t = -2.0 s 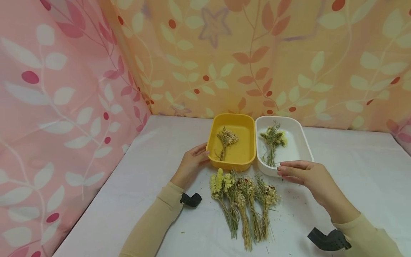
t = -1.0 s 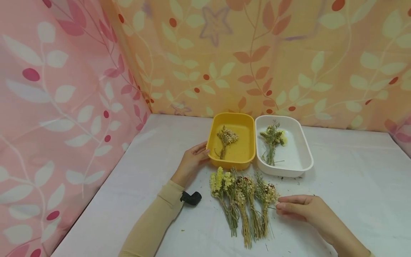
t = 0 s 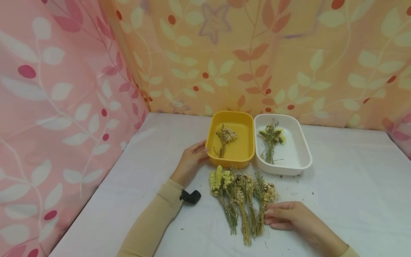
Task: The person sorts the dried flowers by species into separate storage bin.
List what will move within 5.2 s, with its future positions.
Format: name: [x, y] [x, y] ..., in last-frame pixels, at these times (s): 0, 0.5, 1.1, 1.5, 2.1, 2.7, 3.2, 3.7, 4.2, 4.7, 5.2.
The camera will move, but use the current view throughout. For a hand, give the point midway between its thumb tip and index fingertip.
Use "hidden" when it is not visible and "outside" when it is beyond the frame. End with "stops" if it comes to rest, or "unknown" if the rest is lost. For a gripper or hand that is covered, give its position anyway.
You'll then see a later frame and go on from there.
dried bouquet with cream and dark red flowers and green sprigs: [265, 199] [264, 198] [265, 195] [265, 195] [268, 191] [269, 189] [271, 186] [276, 182] [294, 171] [305, 165] [291, 154]
right hand: [266, 212] [265, 211] [266, 206] [266, 207] [266, 207] [268, 203] [269, 201] [273, 199] [287, 190] [295, 181] [284, 170]

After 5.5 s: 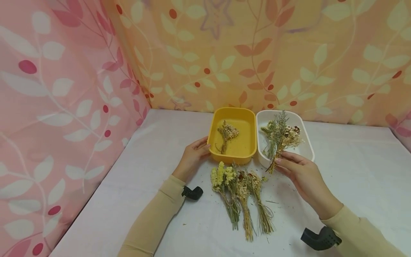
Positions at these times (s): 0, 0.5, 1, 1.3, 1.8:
dried bouquet with cream and dark red flowers and green sprigs: [280, 142] [265, 131] [245, 126] [239, 125] [229, 128]
right hand: [277, 157] [260, 142] [246, 138] [239, 134] [229, 134]

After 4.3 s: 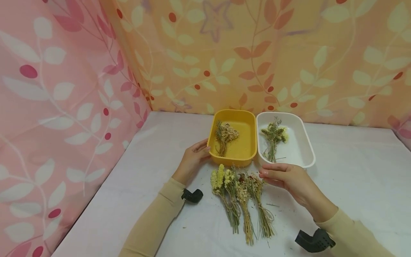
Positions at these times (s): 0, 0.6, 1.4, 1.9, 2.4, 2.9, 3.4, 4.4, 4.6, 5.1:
dried cream bouquet with green stems and twine: [259, 202] [259, 202] [258, 203] [255, 203] [253, 203] [251, 201] [251, 201] [260, 194] [263, 191] [265, 181]
right hand: [261, 170] [263, 187] [261, 200] [256, 207] [251, 211] [249, 206] [251, 204] [260, 200] [262, 195] [265, 186]

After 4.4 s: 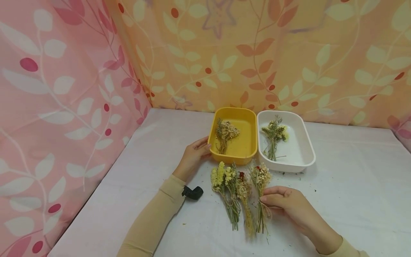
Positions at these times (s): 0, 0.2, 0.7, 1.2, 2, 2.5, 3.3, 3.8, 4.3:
dried cream bouquet with green stems and twine: [261, 192] [263, 188] [265, 179] [262, 174] [263, 163] [266, 154] [262, 141] [254, 135] [246, 129]
right hand: [260, 197] [262, 193] [266, 184] [261, 175] [265, 166] [268, 160] [263, 145] [253, 136] [246, 131]

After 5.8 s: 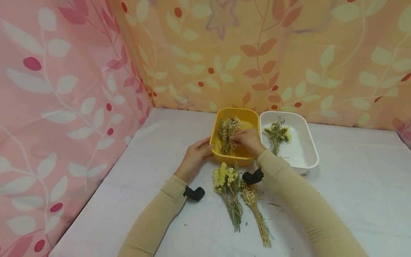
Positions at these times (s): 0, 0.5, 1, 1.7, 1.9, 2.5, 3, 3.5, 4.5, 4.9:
dried cream bouquet with green stems and twine: [231, 133] [232, 134] [233, 135] [243, 141] stops
right hand: [231, 136] [231, 138] [232, 138] [248, 151] [254, 155] [260, 174] [264, 184] [263, 193] [260, 210] [256, 214]

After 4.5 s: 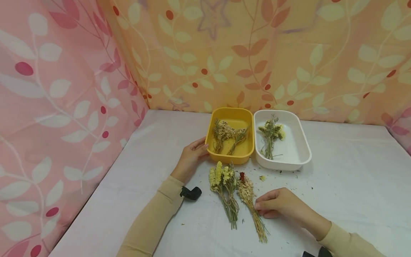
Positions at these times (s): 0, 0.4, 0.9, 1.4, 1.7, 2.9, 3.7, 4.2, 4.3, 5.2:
dried cream bouquet with red flower and golden stems: [250, 205] [250, 204] [249, 204] [251, 204] [253, 202] [257, 186] [247, 151] [241, 135] [238, 132] [229, 132]
right hand: [255, 207] [252, 211] [249, 215] [252, 214] [255, 212] [257, 191] [247, 157] [240, 138] [238, 136] [229, 133]

